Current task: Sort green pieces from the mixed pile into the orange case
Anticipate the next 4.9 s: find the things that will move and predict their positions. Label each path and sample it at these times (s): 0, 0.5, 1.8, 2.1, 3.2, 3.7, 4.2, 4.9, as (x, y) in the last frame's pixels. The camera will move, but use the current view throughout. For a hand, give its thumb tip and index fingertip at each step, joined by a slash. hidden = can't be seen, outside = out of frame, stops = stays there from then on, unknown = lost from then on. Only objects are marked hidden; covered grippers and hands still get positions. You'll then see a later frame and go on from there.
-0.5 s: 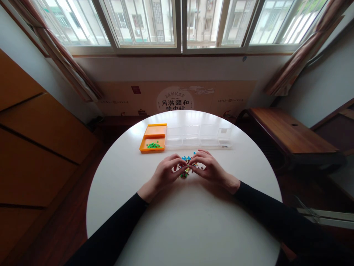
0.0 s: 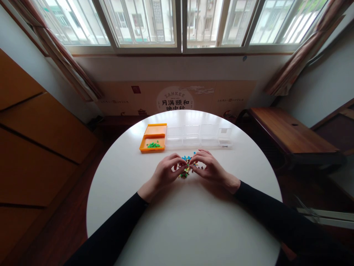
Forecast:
small green piece: (187, 165) (153, 144) hidden hidden hidden hidden hidden hidden
small green piece: hidden hidden (185, 174) (185, 174) (180, 163) (178, 160) (176, 157) (169, 150)
left hand: (187, 167)/(186, 167) (153, 145)/(152, 145) (183, 176)/(183, 176) (182, 174)/(183, 175) (179, 164)/(178, 163) (179, 162)/(178, 161) (176, 159)/(175, 158) (168, 151)/(167, 150)
right hand: (190, 166)/(191, 168) (192, 166)/(192, 168) (188, 176)/(189, 175) (187, 178)/(189, 176) (190, 173)/(189, 174) (190, 172)/(190, 174) (190, 173)/(189, 174) (189, 177)/(189, 178)

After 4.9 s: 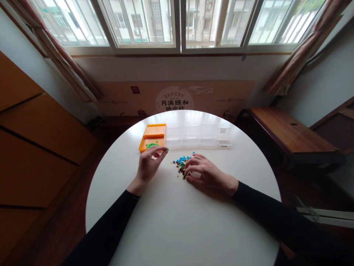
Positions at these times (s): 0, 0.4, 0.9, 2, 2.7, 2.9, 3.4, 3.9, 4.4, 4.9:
small green piece: (168, 150) (150, 143) hidden hidden hidden hidden hidden hidden hidden hidden
small green piece: hidden hidden hidden (186, 163) (186, 164) (186, 164) (184, 164) (152, 144) hidden hidden
left hand: (166, 151)/(166, 150) (150, 145)/(150, 142) (165, 152)/(167, 150) (185, 166)/(184, 165) (185, 167)/(186, 165) (185, 166)/(185, 165) (183, 164)/(182, 164) (152, 145)/(151, 145) (168, 154)/(168, 154) (178, 167)/(179, 167)
right hand: (187, 177)/(188, 178) (187, 176)/(188, 178) (188, 171)/(188, 172) (188, 168)/(189, 166) (188, 167)/(188, 167) (188, 167)/(188, 167) (188, 166)/(190, 167) (191, 165)/(191, 166) (200, 163)/(196, 163) (197, 166)/(195, 167)

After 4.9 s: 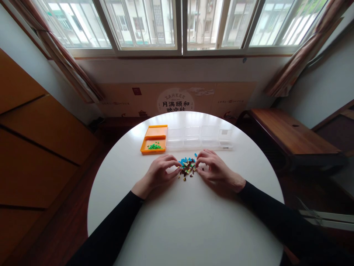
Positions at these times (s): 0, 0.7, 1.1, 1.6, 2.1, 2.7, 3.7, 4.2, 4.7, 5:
small green piece: hidden hidden (190, 167) (189, 167) (184, 164) (152, 146) hidden hidden hidden hidden
left hand: (180, 169)/(181, 168) (181, 168)/(181, 168) (188, 170)/(187, 169) (187, 168)/(186, 169) (183, 165)/(183, 165) (151, 146)/(151, 147) (184, 173)/(185, 173) stops
right hand: (199, 168)/(197, 169) (195, 166)/(196, 168) (192, 167)/(192, 168) (191, 168)/(192, 168) (194, 168)/(194, 169) (195, 168)/(194, 170) (195, 168)/(193, 167) (195, 167)/(193, 167) stops

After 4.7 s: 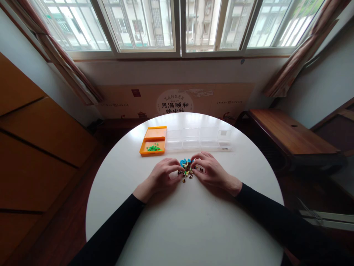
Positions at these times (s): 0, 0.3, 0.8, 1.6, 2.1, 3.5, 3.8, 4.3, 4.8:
left hand: (183, 174)/(185, 173) (183, 174)/(185, 173) (189, 171)/(187, 171) (186, 169)/(186, 169) (183, 166)/(182, 166) (184, 177)/(186, 175) (183, 175)/(185, 172) stops

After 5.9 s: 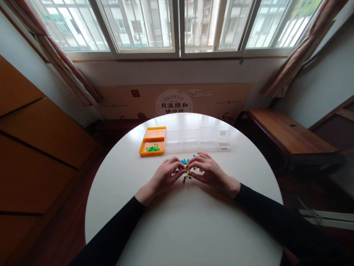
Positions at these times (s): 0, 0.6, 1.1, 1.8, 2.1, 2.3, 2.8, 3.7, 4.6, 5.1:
small green piece: (187, 169) (186, 169) (185, 168) (152, 147) hidden hidden hidden hidden hidden hidden
left hand: (185, 171)/(184, 171) (185, 171)/(184, 172) (184, 169)/(183, 170) (151, 148)/(150, 148) (155, 149)/(154, 150) (167, 158)/(167, 159) (180, 173)/(183, 171) (180, 174)/(184, 171) (187, 170)/(187, 170) (187, 170)/(186, 170)
right hand: (189, 173)/(188, 172) (189, 172)/(189, 172) (189, 171)/(190, 172) (192, 170)/(192, 174) (193, 169)/(192, 171) (194, 167)/(192, 168) (193, 170)/(191, 168) (192, 168)/(192, 170) stops

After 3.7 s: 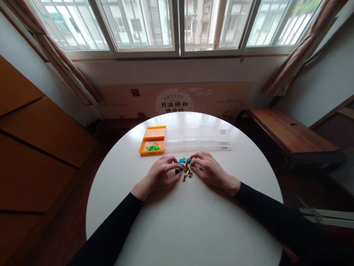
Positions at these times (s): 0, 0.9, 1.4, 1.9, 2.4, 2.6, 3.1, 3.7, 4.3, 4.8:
small green piece: hidden (187, 167) (187, 167) (187, 167) (159, 149) (152, 146) hidden hidden hidden hidden
left hand: (180, 173)/(183, 170) (187, 169)/(187, 169) (187, 169)/(185, 169) (187, 169)/(186, 168) (158, 149)/(158, 150) (151, 147)/(151, 148) (155, 149)/(155, 150) (180, 172)/(181, 172) (182, 171)/(183, 170) (183, 169)/(183, 170)
right hand: (192, 167)/(191, 169) (190, 167)/(188, 170) (190, 168)/(188, 170) (189, 169)/(189, 169) (190, 168)/(190, 170) (191, 168)/(190, 169) (191, 166)/(190, 166) (190, 173)/(186, 169) stops

